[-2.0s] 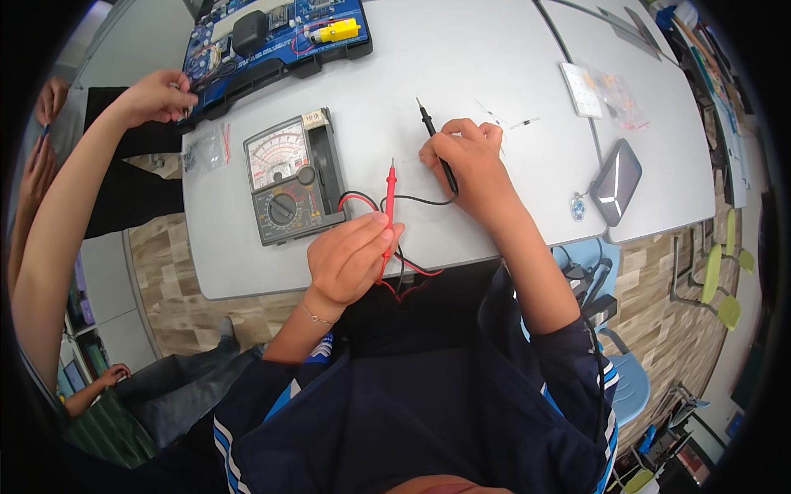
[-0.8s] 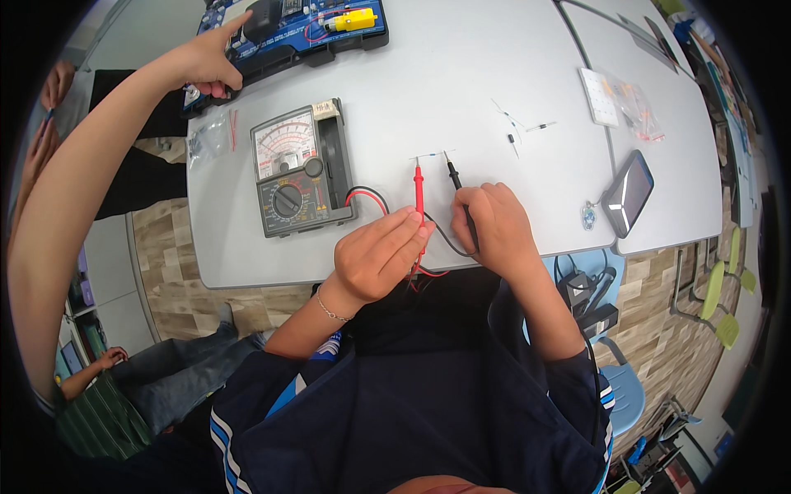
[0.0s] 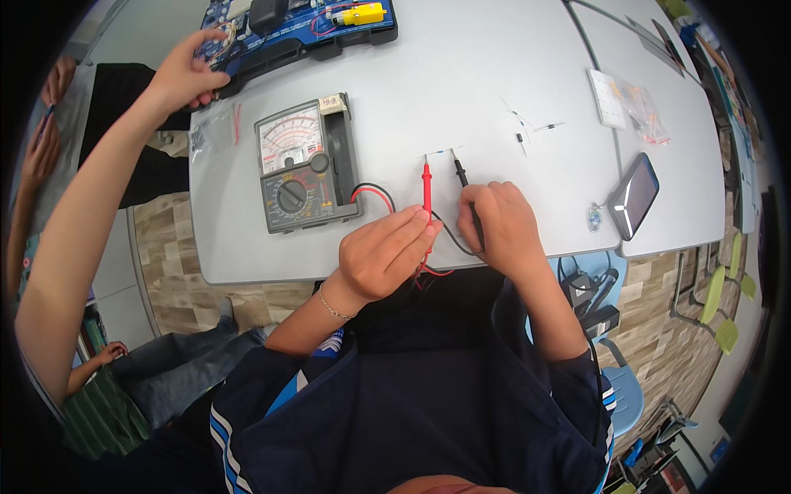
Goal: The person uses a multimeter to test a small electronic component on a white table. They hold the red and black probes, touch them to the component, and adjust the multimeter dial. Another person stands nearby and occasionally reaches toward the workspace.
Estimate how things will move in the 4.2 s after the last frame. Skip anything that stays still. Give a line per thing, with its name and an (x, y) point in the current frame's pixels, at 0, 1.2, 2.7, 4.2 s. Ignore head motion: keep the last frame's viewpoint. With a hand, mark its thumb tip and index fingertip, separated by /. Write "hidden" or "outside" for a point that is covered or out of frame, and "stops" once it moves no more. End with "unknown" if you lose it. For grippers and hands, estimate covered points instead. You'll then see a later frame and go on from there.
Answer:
left hand: (431, 227)/(429, 228) (441, 234)/(438, 225) stops
right hand: (466, 208)/(466, 199) (475, 207)/(477, 201) (478, 211)/(481, 208) (470, 212)/(473, 206)

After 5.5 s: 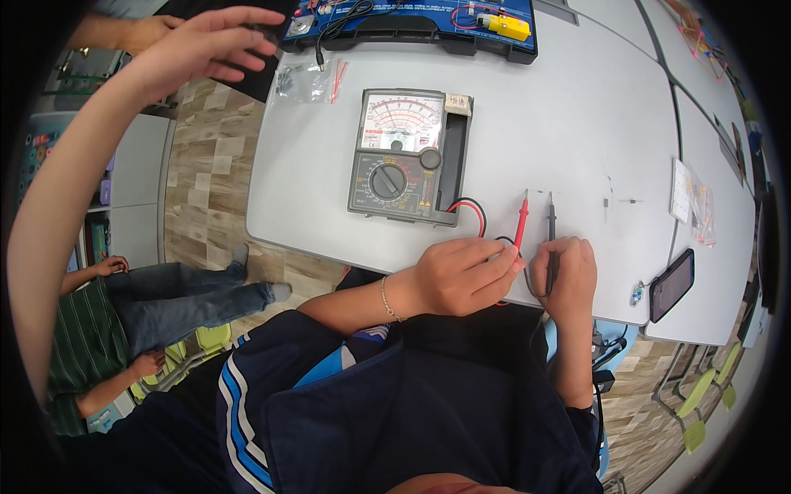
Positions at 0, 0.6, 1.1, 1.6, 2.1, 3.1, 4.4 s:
black multimeter probe: (551, 235) (551, 235) (552, 234) (551, 234) (551, 233) (551, 233) (567, 223)

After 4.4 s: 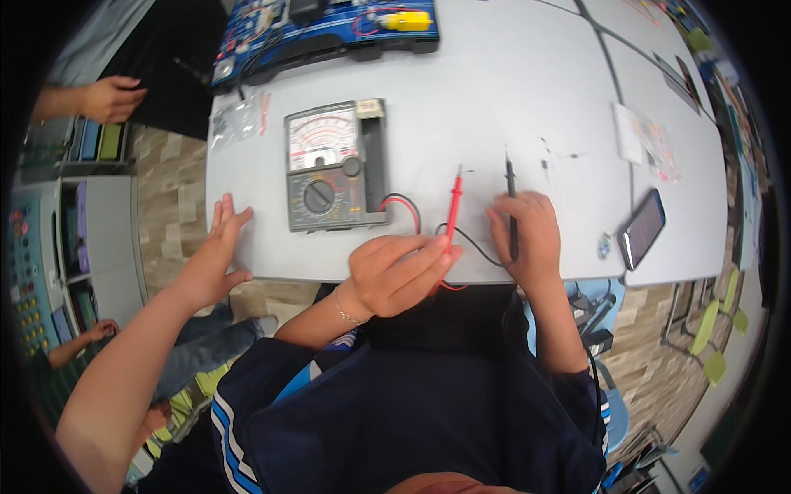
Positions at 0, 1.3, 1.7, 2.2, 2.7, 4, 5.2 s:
black multimeter probe: (512, 196) (517, 122) (570, 158) (568, 151) (511, 151) (495, 215) (496, 213)
left hand: (451, 250)/(448, 250) (432, 245)/(426, 254) (438, 248)/(432, 256) (444, 244)/(442, 250) (440, 242)/(439, 247) (454, 237)/(451, 231) (460, 238)/(458, 230)
right hand: (494, 213)/(499, 203) (509, 128)/(509, 125) (556, 161)/(563, 154) (553, 153)/(561, 142) (508, 163)/(510, 151) (487, 226)/(492, 219) (485, 225)/(491, 217)

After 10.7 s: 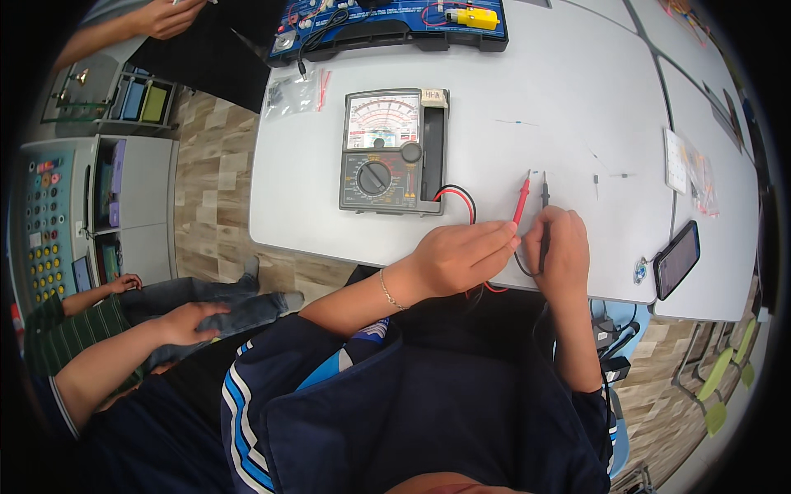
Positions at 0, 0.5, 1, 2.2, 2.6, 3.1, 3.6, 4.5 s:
red multimeter probe: (520, 206) (521, 201) (521, 201) (521, 201) (521, 202) (521, 201) (516, 200) (500, 200)
black multimeter probe: (545, 212) (545, 207) (547, 208) (546, 209) (546, 210) (546, 209) (539, 209) (548, 156)
left hand: (506, 249)/(511, 241) (507, 244)/(512, 236) (509, 245)/(511, 236) (508, 246)/(511, 236) (508, 246)/(508, 241) (508, 247)/(510, 239) (504, 241)/(507, 234) (485, 243)/(484, 243)
right hand: (534, 227)/(540, 219) (534, 221)/(540, 214) (535, 222)/(541, 214) (535, 222)/(542, 215) (536, 222)/(542, 214) (534, 224)/(541, 216) (528, 223)/(537, 214) (538, 154)/(538, 149)

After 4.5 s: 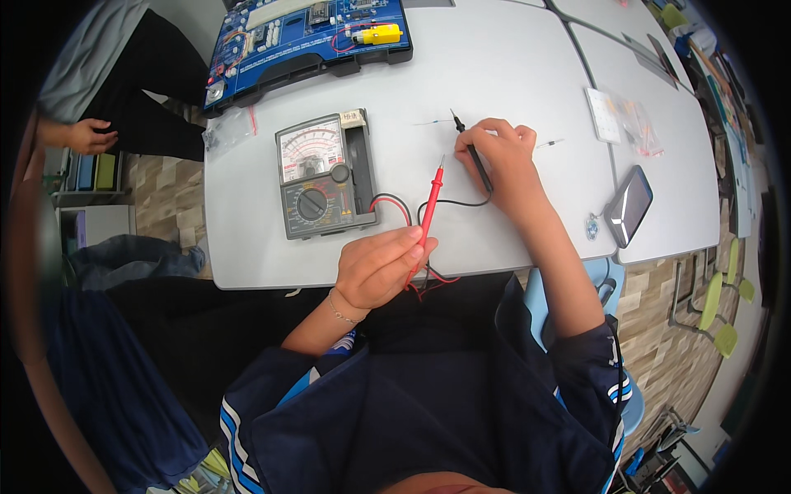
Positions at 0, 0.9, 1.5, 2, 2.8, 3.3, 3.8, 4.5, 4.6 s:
red multimeter probe: (431, 201) (433, 204) (428, 204) (437, 204) (443, 201) (445, 202) stops
black multimeter probe: (472, 149) (535, 132) (476, 162) (484, 222) (478, 211) (478, 212) (481, 210) stops
left hand: (429, 245)/(423, 244) (430, 243)/(421, 241) (426, 236)/(410, 237) (438, 230)/(430, 227) (441, 234)/(439, 228) (442, 235)/(439, 230) (447, 239)/(444, 230) stops
right hand: (463, 151)/(461, 146) (521, 134)/(526, 126) (463, 168)/(468, 162) (476, 230)/(476, 221) (471, 219)/(473, 210) (471, 222)/(474, 213) stops

